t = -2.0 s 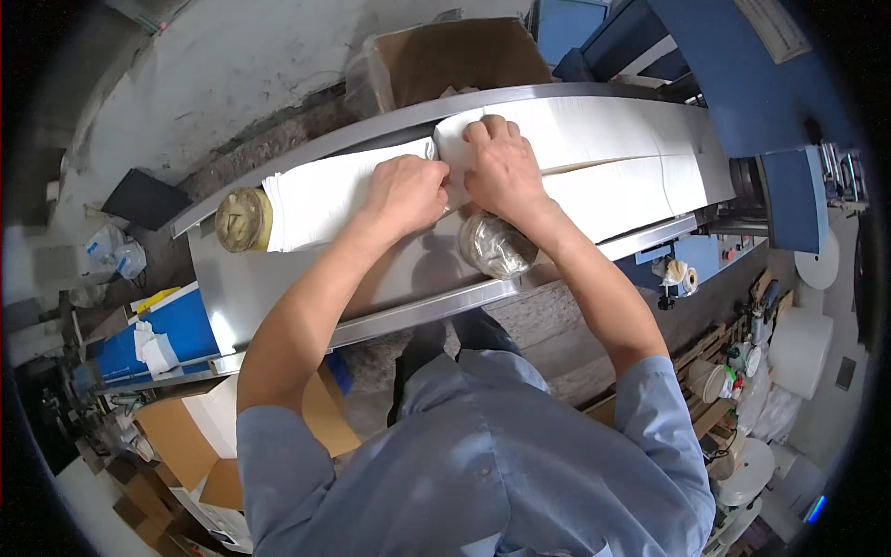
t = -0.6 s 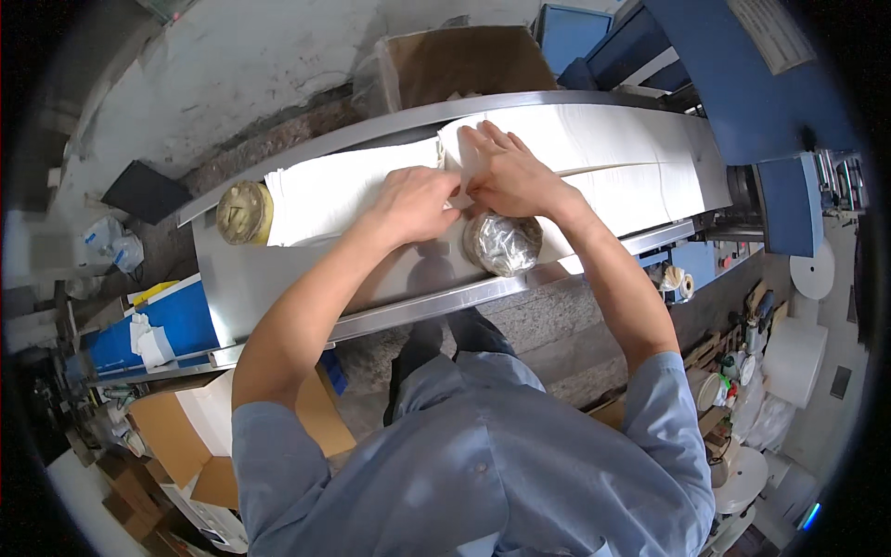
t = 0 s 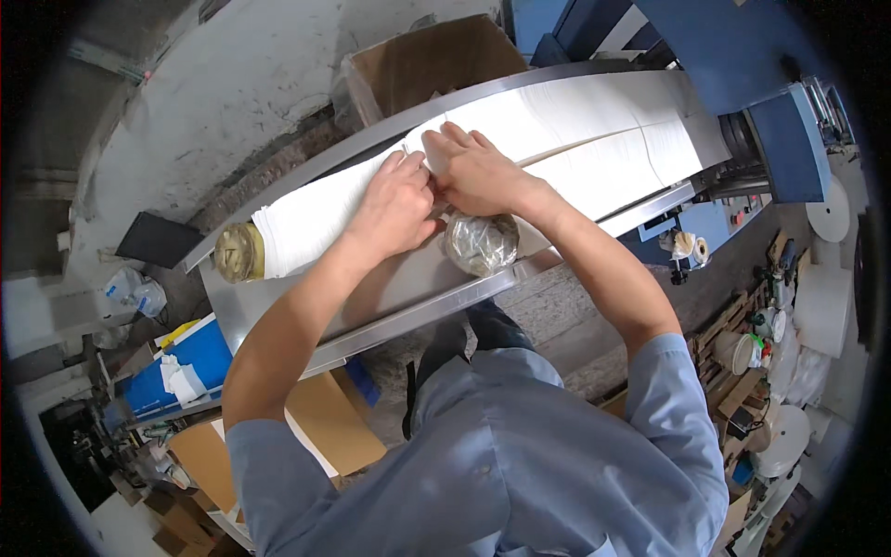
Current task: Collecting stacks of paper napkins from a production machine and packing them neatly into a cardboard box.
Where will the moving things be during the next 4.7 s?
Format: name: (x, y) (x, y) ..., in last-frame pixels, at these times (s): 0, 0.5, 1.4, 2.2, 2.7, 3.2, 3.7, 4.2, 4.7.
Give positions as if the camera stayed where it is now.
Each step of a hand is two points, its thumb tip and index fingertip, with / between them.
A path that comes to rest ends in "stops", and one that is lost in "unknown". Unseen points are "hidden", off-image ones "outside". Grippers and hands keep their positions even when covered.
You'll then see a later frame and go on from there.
left hand: (431, 219)/(425, 193) (415, 234)/(395, 199) (372, 229)/(362, 209) (303, 261)/(305, 264) (325, 267)/(266, 236) (313, 253)/(263, 234) (312, 256)/(263, 236) (301, 246)/(264, 236) (302, 246)/(263, 236)

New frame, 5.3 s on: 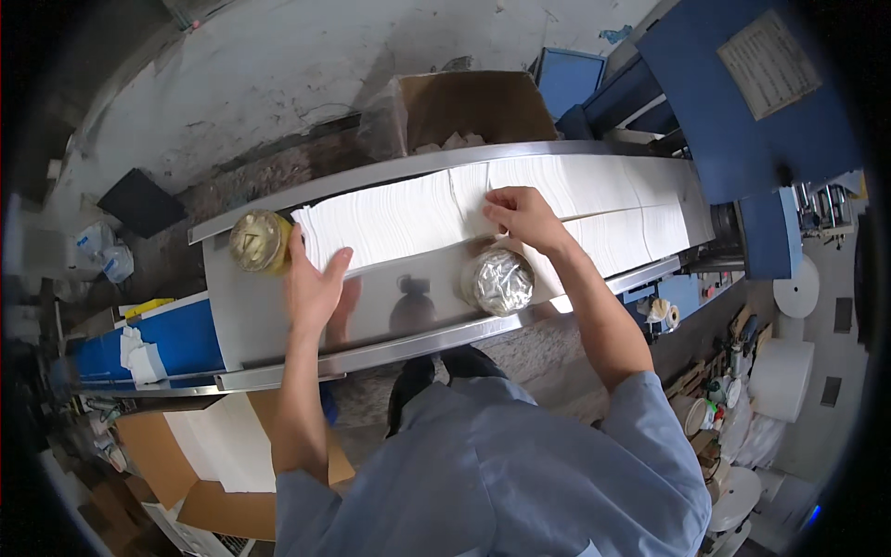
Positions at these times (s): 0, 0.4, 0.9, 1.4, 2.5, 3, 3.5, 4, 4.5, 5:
long stack of white napkins: (397, 216) (385, 247) (328, 288) (341, 281) (332, 289) (329, 290) (295, 327) (255, 439) (177, 474) (199, 440)
left hand: (343, 251)/(294, 225) (341, 289)/(289, 263) (276, 333)/(231, 320) (259, 327)/(222, 317) (259, 307)/(243, 302) (277, 311)/(255, 300) (262, 384)/(216, 383) (262, 481)/(238, 486) (189, 496)/(187, 500) (209, 464)/(216, 471)
right hand: (485, 209)/(486, 202) (470, 222)/(465, 213) (426, 267)/(413, 250) (441, 211)/(440, 203) (399, 273)/(405, 228) (377, 289)/(385, 221) (348, 319)/(367, 233) (266, 424)/(229, 369) (165, 450)/(139, 427) (187, 425)/(170, 399)

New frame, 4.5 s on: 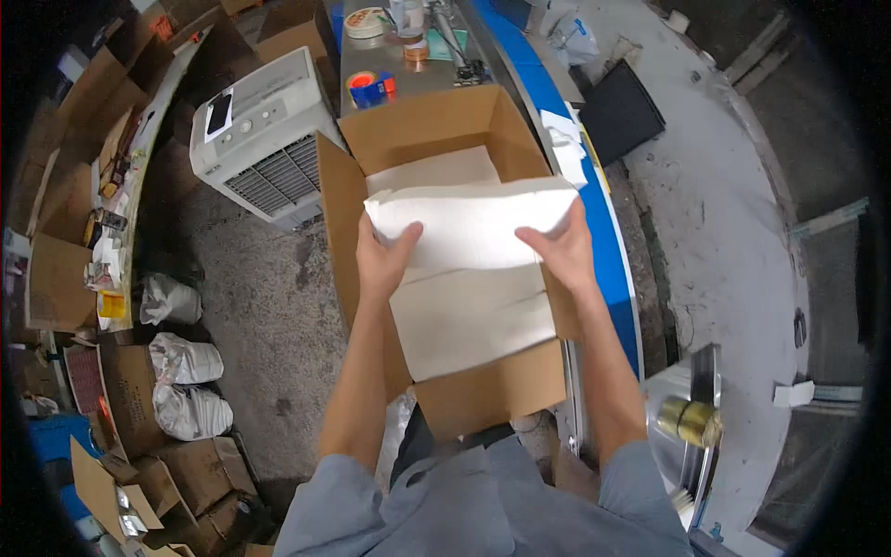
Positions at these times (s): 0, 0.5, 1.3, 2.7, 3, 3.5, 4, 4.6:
long stack of white napkins: (471, 226) (434, 204) (441, 204) (426, 214) (436, 211) (443, 205) (438, 207) (441, 214)
left hand: (419, 227)/(391, 203) (399, 211)/(379, 210) (405, 204)/(379, 185) (464, 203)/(458, 181) (481, 188)/(475, 166) (457, 172)/(446, 172) (402, 228)/(371, 220) (376, 205)/(376, 203)
right hand: (523, 229)/(556, 188) (466, 200)/(488, 171) (480, 202)/(501, 186) (491, 220)/(503, 193) (493, 221)/(506, 212) (463, 236)/(479, 210) unknown

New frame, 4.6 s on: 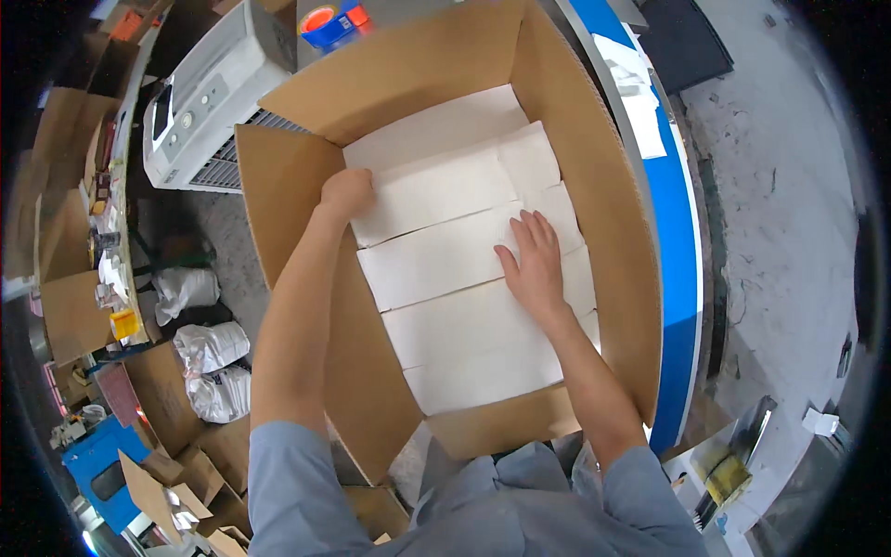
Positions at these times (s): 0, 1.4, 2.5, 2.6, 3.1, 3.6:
long stack of white napkins: (454, 185) (440, 188) stops
left hand: (361, 186)/(363, 180) (487, 186)/(501, 167) (487, 187)/(492, 174) stops
right hand: (502, 248)/(516, 223) (513, 170)/(515, 173) (507, 169)/(507, 168) (507, 167)/(507, 167) (501, 166)/(502, 170) (497, 166)/(500, 168)

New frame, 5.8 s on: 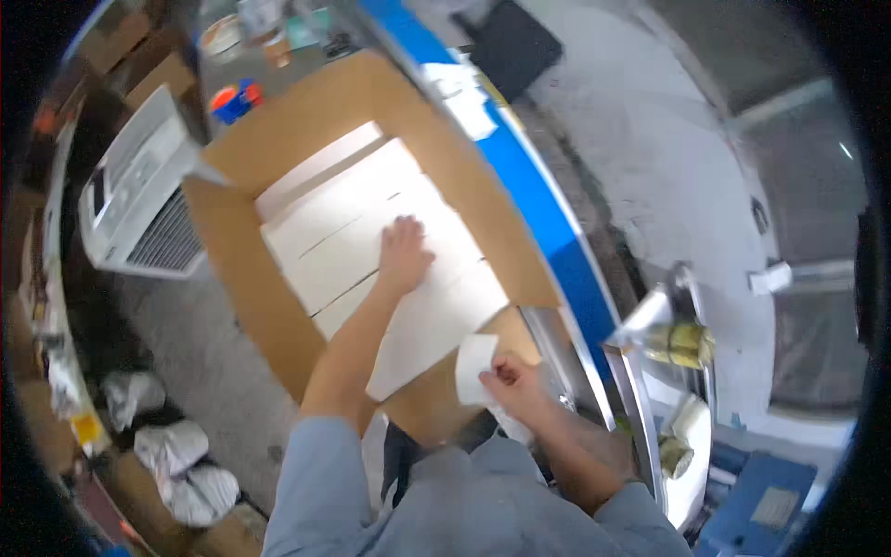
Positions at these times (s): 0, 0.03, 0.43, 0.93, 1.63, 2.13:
single white napkin: (477, 373) (481, 379) (554, 412) (740, 422) hidden hidden
left hand: (423, 243)/(411, 218) (433, 251)/(420, 226) (534, 375)/(538, 375) (678, 413)/(666, 401) (680, 409)/(672, 403) (684, 411)/(677, 406)
right hand: (484, 371)/(490, 369) (486, 381)/(491, 379) (556, 414)/(565, 391) (737, 429)/(746, 424) (689, 490)/(690, 490) (683, 485)/(686, 483)

